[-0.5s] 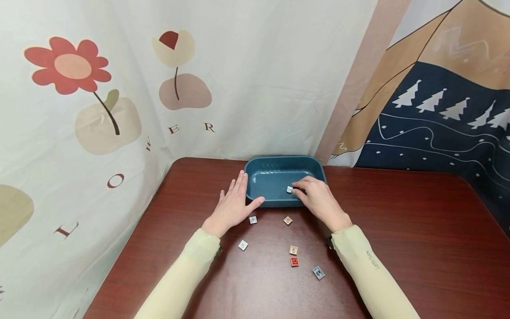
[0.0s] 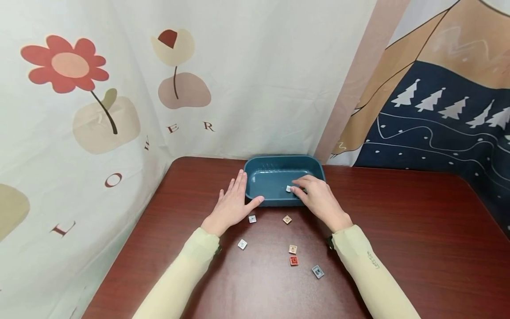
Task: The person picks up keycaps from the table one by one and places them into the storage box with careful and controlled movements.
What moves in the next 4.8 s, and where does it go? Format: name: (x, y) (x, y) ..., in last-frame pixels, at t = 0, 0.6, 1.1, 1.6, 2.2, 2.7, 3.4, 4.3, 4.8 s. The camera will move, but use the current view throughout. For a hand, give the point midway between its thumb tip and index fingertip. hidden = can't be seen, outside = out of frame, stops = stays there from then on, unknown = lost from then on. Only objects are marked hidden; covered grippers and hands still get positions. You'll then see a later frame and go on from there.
right hand: (285, 186) (304, 185) (306, 188) stops

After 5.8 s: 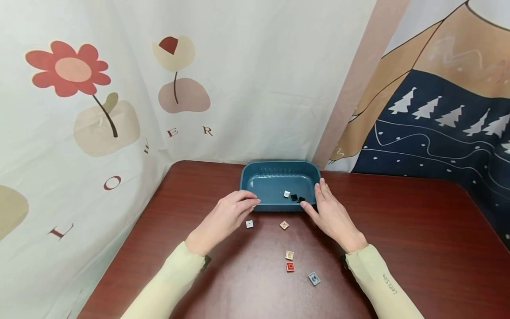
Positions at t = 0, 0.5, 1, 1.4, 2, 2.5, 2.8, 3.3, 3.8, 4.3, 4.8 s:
white keycap: hidden hidden hidden (267, 190) (267, 190) (266, 200) stops
left hand: (250, 206) (256, 195) (262, 192) (264, 192) (265, 192) (260, 186) (250, 188) (251, 212) (249, 228) (251, 234) (250, 233)

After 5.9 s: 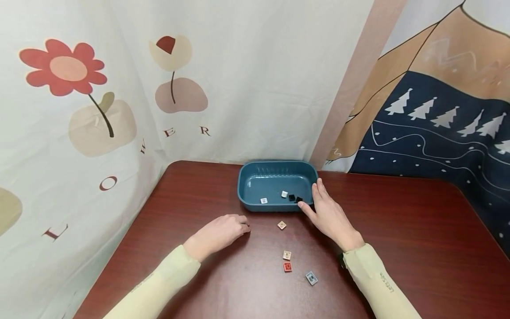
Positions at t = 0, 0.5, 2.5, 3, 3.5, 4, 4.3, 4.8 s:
left hand: (235, 231) (241, 233) (263, 188) (262, 188) (262, 185) (261, 190) (270, 203) (284, 238)

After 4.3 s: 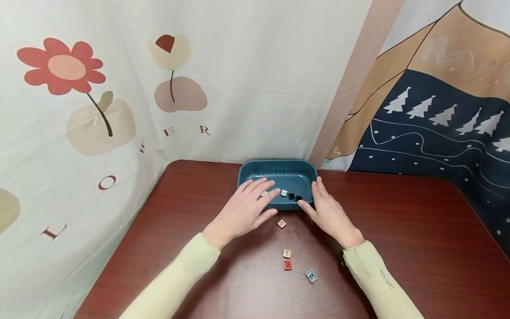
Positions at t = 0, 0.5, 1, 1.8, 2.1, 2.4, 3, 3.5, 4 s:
left hand: (270, 202) (284, 237) (289, 264) (283, 272) (278, 270) (278, 270) (280, 253) (277, 230) (269, 205)

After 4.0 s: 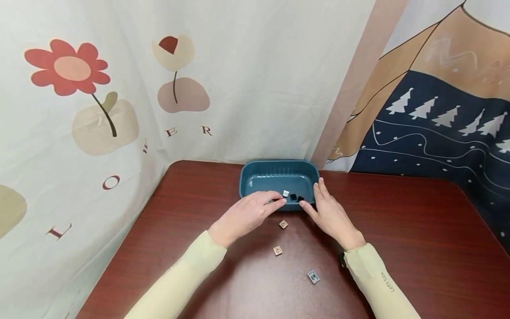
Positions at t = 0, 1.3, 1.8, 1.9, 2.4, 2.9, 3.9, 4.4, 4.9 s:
left hand: (271, 205) (269, 190) (268, 189) (268, 188) (268, 182) (270, 188) (281, 242) (277, 258) (273, 257)

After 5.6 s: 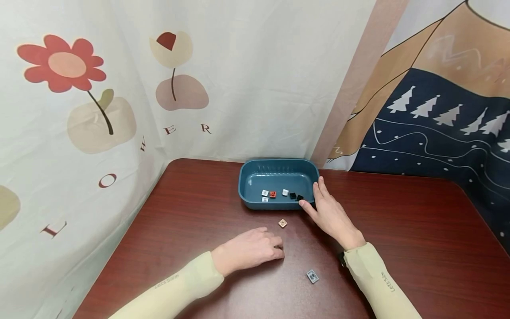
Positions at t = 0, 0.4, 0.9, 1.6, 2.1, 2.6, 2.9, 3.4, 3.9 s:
left hand: (268, 257) (267, 255) (265, 252) (273, 235) (269, 210) (257, 191) (256, 187) stops

